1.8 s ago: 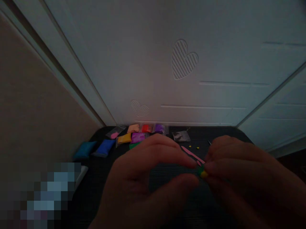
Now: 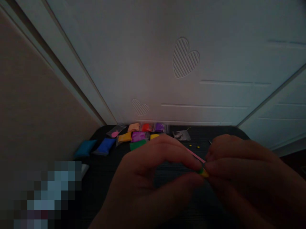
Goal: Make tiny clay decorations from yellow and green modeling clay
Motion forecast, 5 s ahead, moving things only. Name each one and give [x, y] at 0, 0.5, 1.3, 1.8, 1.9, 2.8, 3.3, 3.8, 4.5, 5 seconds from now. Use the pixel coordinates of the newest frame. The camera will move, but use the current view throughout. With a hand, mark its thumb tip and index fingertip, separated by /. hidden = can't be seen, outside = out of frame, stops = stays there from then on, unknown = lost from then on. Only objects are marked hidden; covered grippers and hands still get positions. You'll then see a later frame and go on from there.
small yellow and green clay piece: [203, 172] [203, 170] [209, 170] [211, 183] [211, 184] [204, 172] [210, 184] [208, 175] [198, 167] [183, 139]
left hand: [199, 178]/[203, 170] [196, 175]/[201, 165] [201, 182]/[209, 172] [199, 179]/[211, 173] [201, 181]/[210, 175] [198, 179]/[211, 175] [197, 182]/[207, 175] [201, 186]/[209, 175] [194, 175]/[199, 163] [184, 145]/[182, 138]
right hand: [210, 182]/[208, 172] [214, 184]/[208, 173] [212, 180]/[212, 173] [219, 190]/[215, 184] [220, 189]/[215, 183] [222, 184]/[214, 157] [220, 189]/[214, 184] [215, 186]/[212, 177] [208, 179]/[204, 171] [211, 172]/[206, 159]

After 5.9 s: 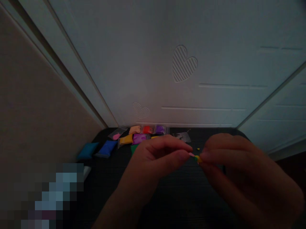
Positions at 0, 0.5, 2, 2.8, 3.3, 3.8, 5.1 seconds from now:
small yellow and green clay piece: [198, 158] [196, 161] [193, 161] [156, 121] [127, 114] [86, 112] [148, 122]
thin pink sculpting tool with paddle tip: [211, 181] [211, 181] [211, 181] [211, 181] [211, 181] [211, 181] [277, 194]
left hand: [190, 157]/[192, 151] [191, 161]/[195, 160] [190, 160]/[193, 160] [155, 124]/[157, 126] [130, 118]/[130, 118] [97, 116]/[93, 117] [147, 127]/[142, 137]
right hand: [205, 172]/[204, 162] [204, 171]/[200, 160] [203, 174]/[198, 161] [216, 160]/[211, 148] [206, 208]/[191, 208] [253, 195]/[247, 190] [241, 184]/[240, 168]

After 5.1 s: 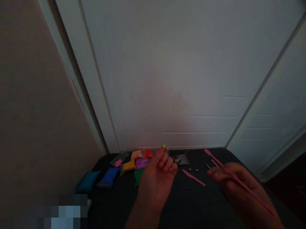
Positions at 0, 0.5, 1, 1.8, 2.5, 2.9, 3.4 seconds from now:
small yellow and green clay piece: [164, 147] [173, 153] [187, 159] [192, 159] [191, 160] [176, 154] [5, 188]
thin pink sculpting tool with paddle tip: [238, 181] [219, 157] [208, 155] [205, 157] [206, 159] [212, 155] [144, 198]
left hand: [162, 150]/[161, 158] [172, 154]/[171, 164] [186, 159]/[187, 161] [190, 163]/[191, 158] [193, 166]/[192, 161] [176, 157]/[175, 153] outside/[9, 191]
right hand: [226, 183]/[223, 173] [237, 172]/[215, 171] [199, 173]/[198, 163] [195, 159]/[198, 155] [195, 161]/[197, 155] [208, 147]/[201, 144] [139, 194]/[132, 193]

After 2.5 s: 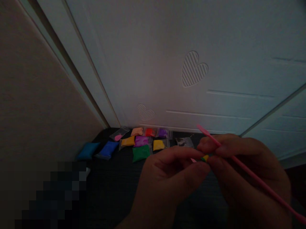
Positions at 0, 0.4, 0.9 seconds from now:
small yellow and green clay piece: [205, 158] [177, 144] hidden
thin pink sculpting tool with paddle tip: [251, 174] [252, 157] [138, 178]
left hand: [205, 167]/[205, 158] [177, 150]/[177, 142] unknown
right hand: [211, 159]/[222, 154] [240, 139]/[226, 132] [132, 173]/[124, 170]

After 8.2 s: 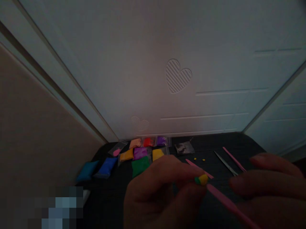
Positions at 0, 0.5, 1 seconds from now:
small yellow and green clay piece: [201, 180] [203, 182] [141, 144]
left hand: [204, 186]/[204, 174] [207, 188]/[209, 179] [142, 152]/[137, 143]

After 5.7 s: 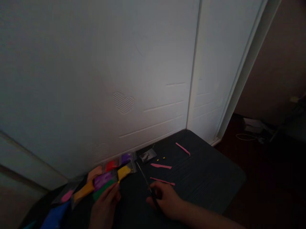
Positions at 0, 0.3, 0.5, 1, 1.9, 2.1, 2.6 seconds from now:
black-handled scissors: [150, 188] [149, 190] [150, 189] [148, 195] [149, 200] stops
right hand: [148, 204]/[149, 193] [149, 205]/[149, 195] [149, 204]/[150, 195] [148, 207]/[148, 198] [153, 209]/[148, 199] stops

